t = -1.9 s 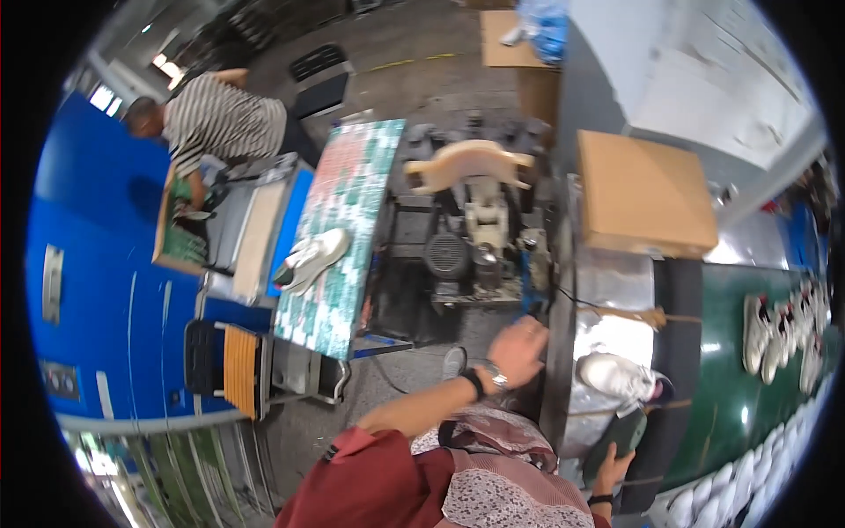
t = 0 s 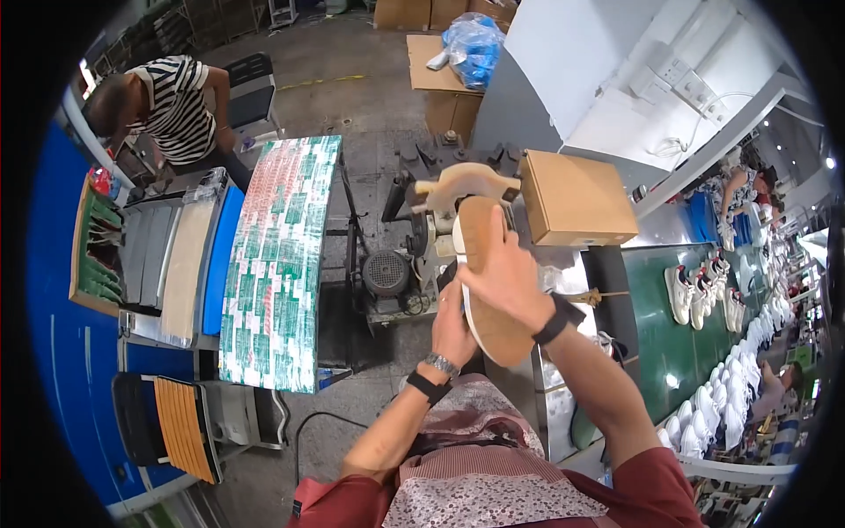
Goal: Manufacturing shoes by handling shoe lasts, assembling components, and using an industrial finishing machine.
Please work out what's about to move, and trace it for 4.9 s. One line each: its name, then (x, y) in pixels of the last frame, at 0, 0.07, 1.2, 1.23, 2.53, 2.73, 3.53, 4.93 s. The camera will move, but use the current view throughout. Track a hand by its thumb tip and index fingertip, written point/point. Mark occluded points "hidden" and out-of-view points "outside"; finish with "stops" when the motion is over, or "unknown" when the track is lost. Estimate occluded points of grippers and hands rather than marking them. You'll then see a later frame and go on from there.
white sneaker with tan sole: (488, 280) (488, 285) (436, 379) (430, 387) (586, 343) (612, 331) (681, 321) hidden
white sneaker with red heel trim: (607, 348) (607, 348) (607, 348) (607, 348) (607, 348) (649, 332) (661, 332) hidden
green plastic shoe last: (582, 425) (582, 425) (582, 425) (582, 425) (582, 425) (582, 425) (564, 440) outside
green plastic shoe last: hidden hidden (473, 274) (469, 275) (595, 422) (596, 422) (565, 418) outside
left hand: (484, 313)/(461, 277) (474, 316)/(457, 288) (407, 360)/(431, 355) (403, 367)/(423, 361) (576, 361)/(586, 347) (634, 324)/(634, 314) (561, 401)/(554, 400) outside
right hand: (464, 272)/(503, 208) (465, 279)/(506, 215) (501, 283)/(480, 272) (492, 274)/(452, 270) (575, 396)/(606, 398) (574, 398)/(603, 393) (565, 422)/(532, 438) outside

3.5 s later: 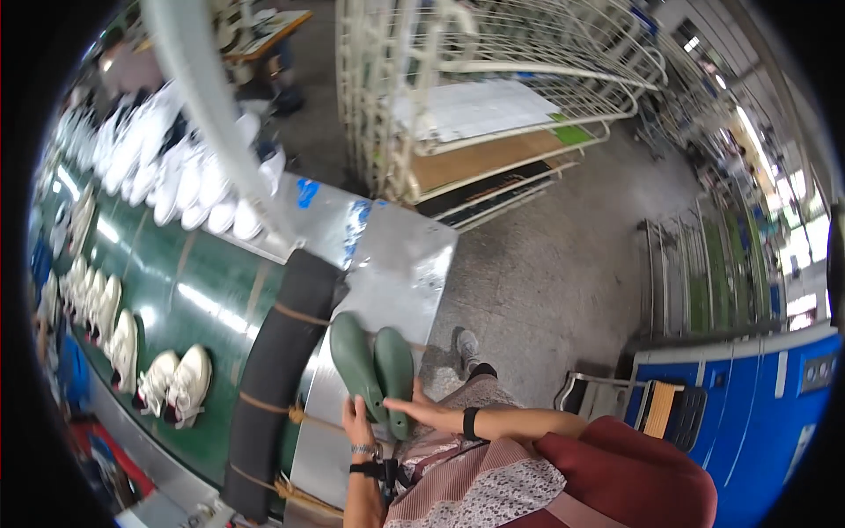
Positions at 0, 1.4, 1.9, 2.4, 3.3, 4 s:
green plastic shoe last: (395, 378) (559, 197) hidden hidden hidden hidden
green plastic shoe last: (355, 362) (521, 224) (483, 213) hidden hidden hidden
left hand: (359, 398)/(359, 391) (534, 235)/(508, 235) (491, 213)/(471, 214) (500, 225)/(492, 218) (588, 143)/(584, 143) (636, 133)/(632, 133)
right hand: (385, 402)/(409, 373) (557, 204)/(553, 211) (501, 194)/(498, 188) (570, 234)/(569, 235) (635, 223)/(631, 230) (673, 169)/(670, 173)

